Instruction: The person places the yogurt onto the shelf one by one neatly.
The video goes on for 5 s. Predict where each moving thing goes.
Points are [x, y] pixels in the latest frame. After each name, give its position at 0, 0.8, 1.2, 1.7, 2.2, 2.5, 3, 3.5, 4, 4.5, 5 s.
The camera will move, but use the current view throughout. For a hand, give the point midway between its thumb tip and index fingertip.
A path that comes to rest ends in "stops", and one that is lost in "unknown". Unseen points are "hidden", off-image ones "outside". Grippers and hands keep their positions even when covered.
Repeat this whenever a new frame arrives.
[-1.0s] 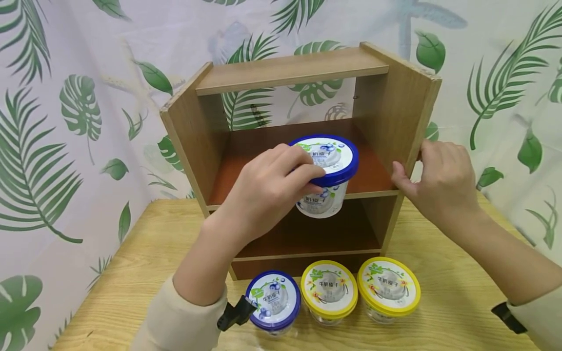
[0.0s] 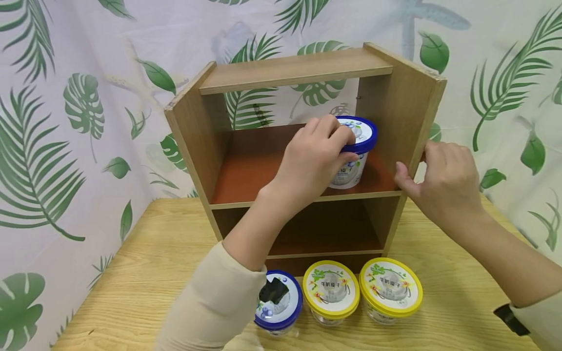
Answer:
blue-lidded yogurt tub: [346, 151] [356, 144] stops
left hand: [356, 152] [371, 144] [368, 141] [366, 153] [361, 175] [358, 182] [349, 202] [340, 218] [330, 230] [318, 240] [306, 253]

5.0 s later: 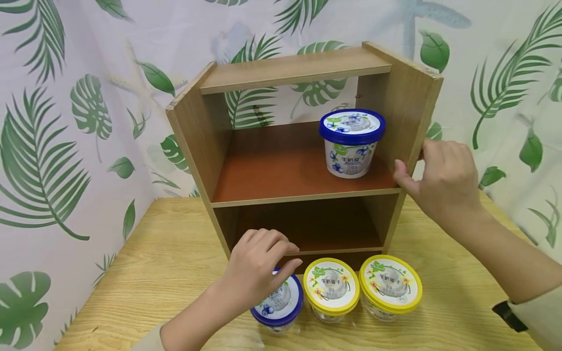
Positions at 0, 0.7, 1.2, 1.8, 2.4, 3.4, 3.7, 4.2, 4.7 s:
left hand: [307, 250] [298, 279] [297, 299] [286, 308] [283, 307] [284, 310] [282, 310] stops

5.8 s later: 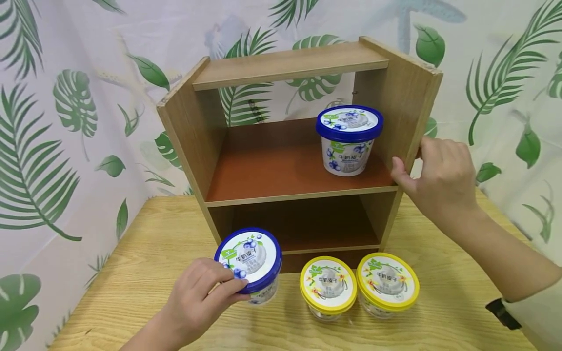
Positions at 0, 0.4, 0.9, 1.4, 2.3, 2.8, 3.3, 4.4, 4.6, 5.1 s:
blue-lidded yogurt tub: [249, 265] [242, 257] [239, 242] [236, 223] [244, 186] [245, 182] [249, 174] [249, 156] [248, 154] [249, 150]
left hand: [258, 280] [252, 274] [244, 259] [240, 241] [247, 197] [249, 188] [255, 178] [253, 159] [252, 157] [249, 148]

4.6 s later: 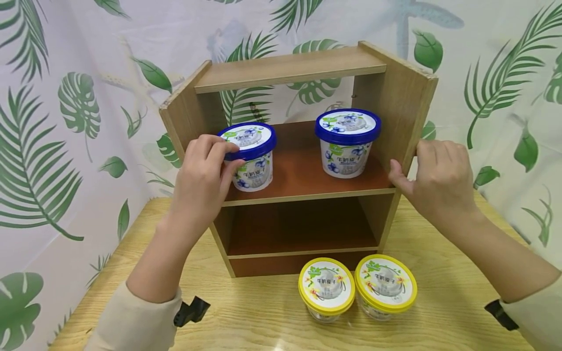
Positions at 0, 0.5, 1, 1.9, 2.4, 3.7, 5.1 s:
left hand: [252, 158] [250, 150] [255, 151] [283, 174] [306, 194] [334, 244] [343, 294]

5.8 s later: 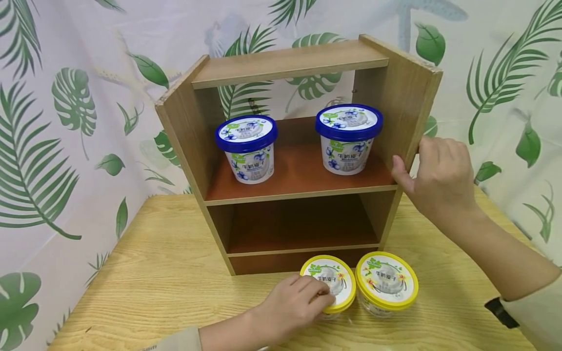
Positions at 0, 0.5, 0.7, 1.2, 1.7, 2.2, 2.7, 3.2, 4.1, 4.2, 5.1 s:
yellow-lidded yogurt tub: [328, 287] [327, 287] [327, 286] [326, 287] [326, 286] [326, 287] [326, 283] [326, 276] [329, 255] [329, 252] [325, 237]
left hand: [335, 290] [332, 290] [332, 290] [334, 295] [329, 297] [329, 293] [330, 290] [329, 285] [333, 267] [334, 265] [332, 245]

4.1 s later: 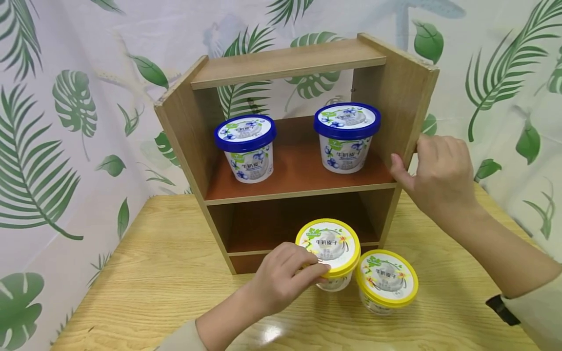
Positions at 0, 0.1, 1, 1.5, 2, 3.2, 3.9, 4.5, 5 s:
yellow-lidded yogurt tub: [328, 253] [328, 250] [324, 235] [326, 228] [324, 224] [338, 216] [348, 214] stops
left hand: [333, 265] [334, 263] [332, 243] [335, 235] [333, 229] [347, 218] [356, 216] [362, 214] [365, 220]

